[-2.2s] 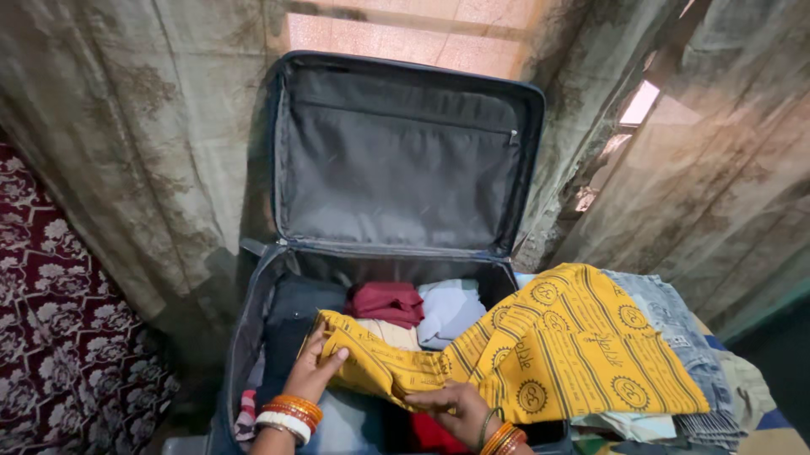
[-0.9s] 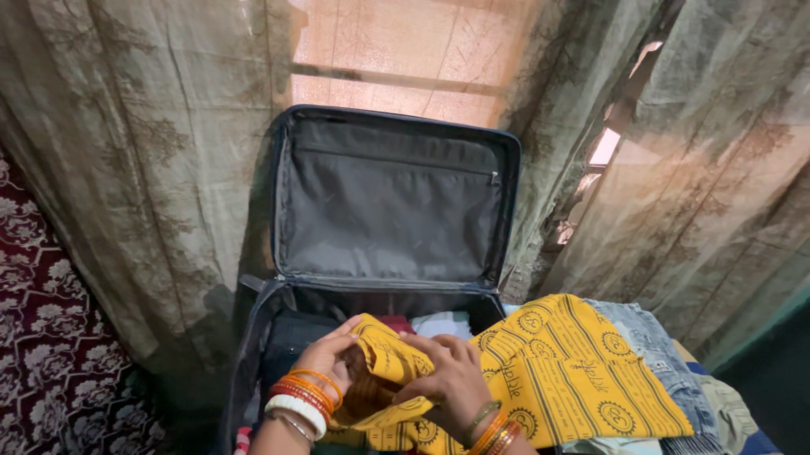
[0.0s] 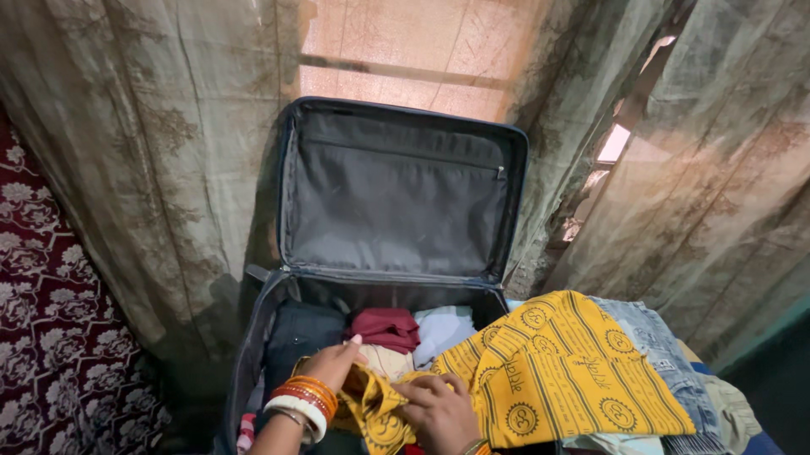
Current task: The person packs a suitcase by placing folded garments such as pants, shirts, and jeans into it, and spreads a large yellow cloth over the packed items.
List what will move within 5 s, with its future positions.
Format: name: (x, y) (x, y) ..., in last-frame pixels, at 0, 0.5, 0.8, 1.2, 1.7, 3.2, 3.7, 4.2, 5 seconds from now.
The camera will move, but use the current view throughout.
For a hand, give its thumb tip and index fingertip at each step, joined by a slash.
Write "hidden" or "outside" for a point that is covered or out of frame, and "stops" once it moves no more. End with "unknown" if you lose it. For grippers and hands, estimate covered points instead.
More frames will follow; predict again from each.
yellow printed garment: (500, 373) (504, 372) (496, 373) (511, 378) (516, 373) (501, 375) (502, 368) (498, 357) (497, 373)
left hand: (356, 340)/(360, 363) (368, 370)/(347, 376) (369, 276)/(360, 267) (398, 305)/(407, 316) (400, 315)/(398, 319) (437, 361)/(437, 346) (415, 317)/(407, 315) (409, 297)/(401, 296) (532, 348)/(520, 343)
right hand: (408, 415)/(398, 408) (408, 414)/(400, 408) (410, 391)/(395, 376) (410, 339)/(415, 326) (410, 353)/(413, 325) (491, 346)/(478, 325) (553, 331)/(555, 328) (535, 378)/(536, 365) (552, 374)/(561, 363)

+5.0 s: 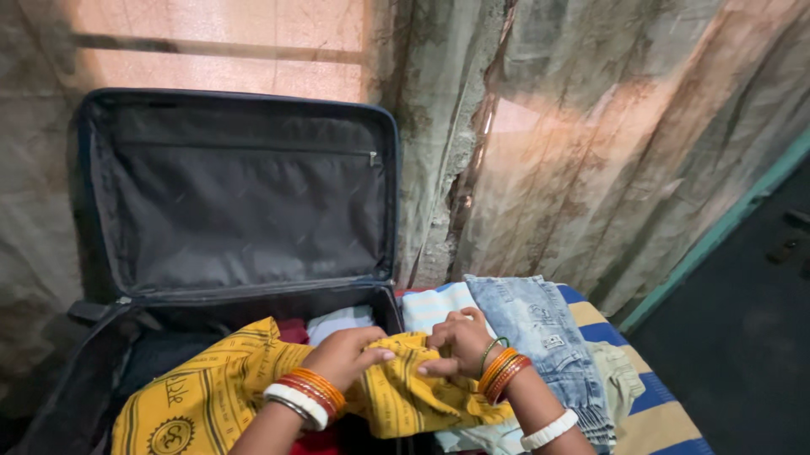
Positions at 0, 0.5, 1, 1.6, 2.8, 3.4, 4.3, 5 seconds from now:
yellow printed garment: (361, 385) (362, 365) (387, 286) (400, 357) (376, 379) (389, 366) (392, 370) (385, 366)
left hand: (391, 353)/(384, 347) (362, 345)/(360, 322) (384, 292)/(394, 278) (405, 419)/(402, 391) outside/(300, 452) (222, 391)/(262, 408) (229, 443)/(217, 413) (428, 447)/(435, 407)
right hand: (423, 374)/(438, 357) (486, 333)/(499, 314) (571, 250)/(561, 232) (465, 385)/(463, 358) outside (332, 387)/(349, 381) (347, 434)/(360, 394) (503, 392)/(489, 365)

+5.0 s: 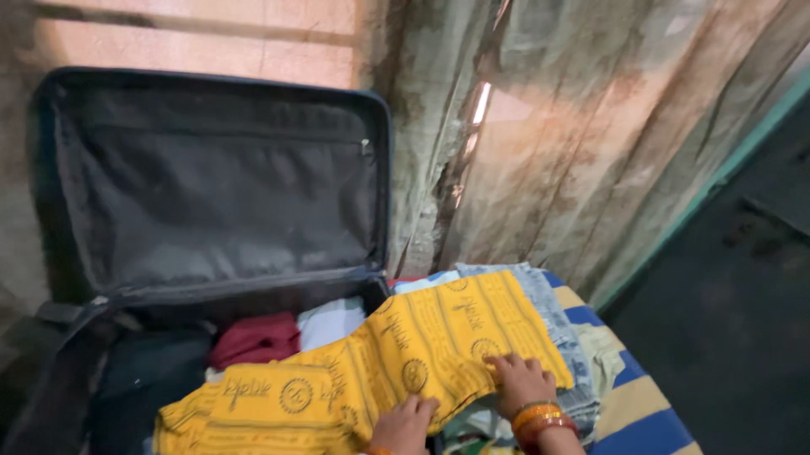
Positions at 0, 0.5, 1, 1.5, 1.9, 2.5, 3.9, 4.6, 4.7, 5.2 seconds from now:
yellow printed garment: (380, 367) (378, 350) (377, 344) (387, 364) (396, 372) (394, 373) (383, 378) (407, 352) (367, 370) (283, 426)
left hand: (426, 445)/(430, 404) (396, 379)/(394, 377) (419, 339)/(411, 308) (454, 389)/(458, 369) outside/(318, 409) outside/(261, 451) (440, 417)/(436, 369) (297, 354)/(333, 373) (244, 354)/(294, 377) (220, 446)/(231, 434)
right hand: (498, 387)/(483, 361) (544, 341)/(544, 337) (500, 295)/(522, 282) (533, 307)/(553, 298) (433, 357)/(435, 334) (372, 442)/(366, 433) (513, 356)/(538, 346) (436, 310)/(434, 299) (360, 347)/(361, 332) (260, 443)/(267, 427)

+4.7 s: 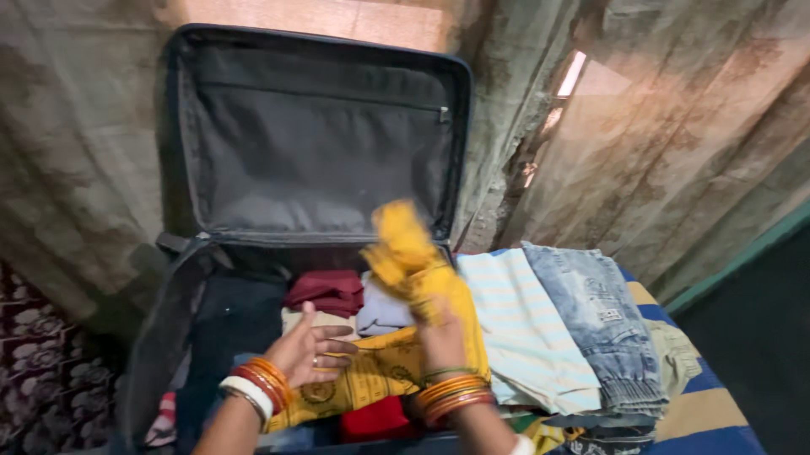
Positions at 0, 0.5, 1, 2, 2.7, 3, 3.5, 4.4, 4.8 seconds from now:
yellow printed garment: (424, 335) (332, 377) (334, 378) (424, 275) (525, 286) (548, 262) (555, 265) (543, 273) (539, 277)
left hand: (314, 303)/(355, 332) (283, 383)/(292, 374) (275, 378)/(255, 353) (380, 339)/(367, 304) (442, 290)/(444, 272) (480, 264)/(456, 240) (528, 293)/(517, 262) (509, 315)/(493, 289) (511, 344)/(510, 323)
right hand: (420, 313)/(421, 299) (323, 384)/(329, 372) (407, 386)/(421, 352) (486, 246)/(458, 235) (614, 284)/(594, 285) (627, 270)/(626, 268) (545, 275)/(558, 255) (527, 297)/(551, 271) (537, 330)/(555, 301)

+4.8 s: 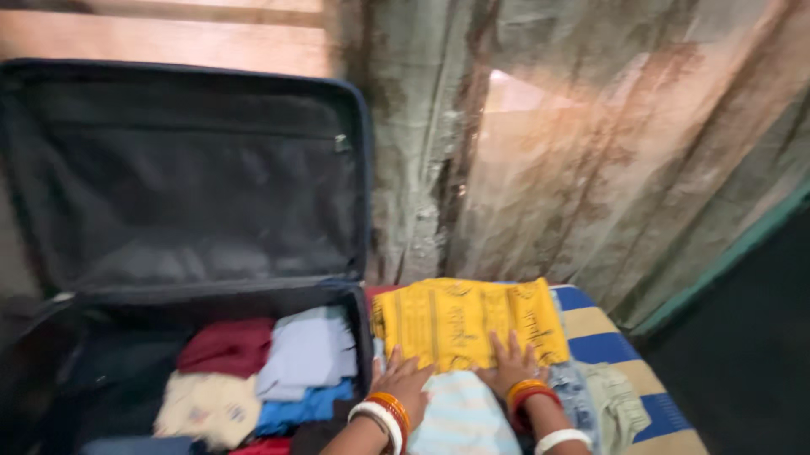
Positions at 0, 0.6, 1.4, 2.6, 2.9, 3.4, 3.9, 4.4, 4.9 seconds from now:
faded blue denim shorts: (139, 446) (139, 446) outside (120, 394) (207, 447) (247, 442) (215, 449) (172, 430) (224, 416)
left hand: (426, 401)/(430, 372) (139, 447)/(132, 422) outside/(124, 435) (69, 418)/(82, 404) outside/(146, 443) outside/(182, 425) (189, 431)/(170, 415) (181, 407)/(114, 331) (220, 362)/(228, 369)
right hand: (472, 372)/(494, 335) (299, 413)/(302, 380) outside (150, 427)/(116, 403) outside/(234, 448) (307, 432)/(349, 408) outside (183, 427)/(188, 403) (258, 412)/(272, 375)

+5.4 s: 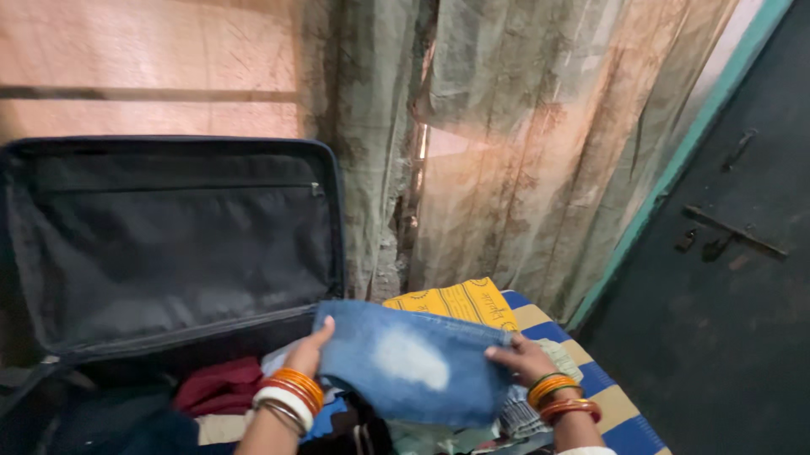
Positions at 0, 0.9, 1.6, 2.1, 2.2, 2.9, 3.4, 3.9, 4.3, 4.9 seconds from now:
faded blue denim shorts: (411, 364) (458, 388) (471, 385) stops
dark navy garment: (127, 432) (127, 432) (127, 432) (127, 432) (127, 432) outside outside (191, 334) (260, 450) (262, 435)
left hand: (331, 320)/(347, 337) (442, 399)/(418, 366) (419, 386)/(410, 362) (195, 440)/(190, 426) outside/(145, 444) outside outside/(159, 438) (211, 405)/(211, 377) outside/(208, 447) (191, 433)/(152, 442)
right hand: (489, 354)/(490, 342) (436, 382)/(444, 358) (441, 381)/(448, 355) (277, 431)/(272, 409) outside/(230, 446) outside outside/(237, 395) (280, 352)/(266, 340) (321, 452)/(307, 438) outside

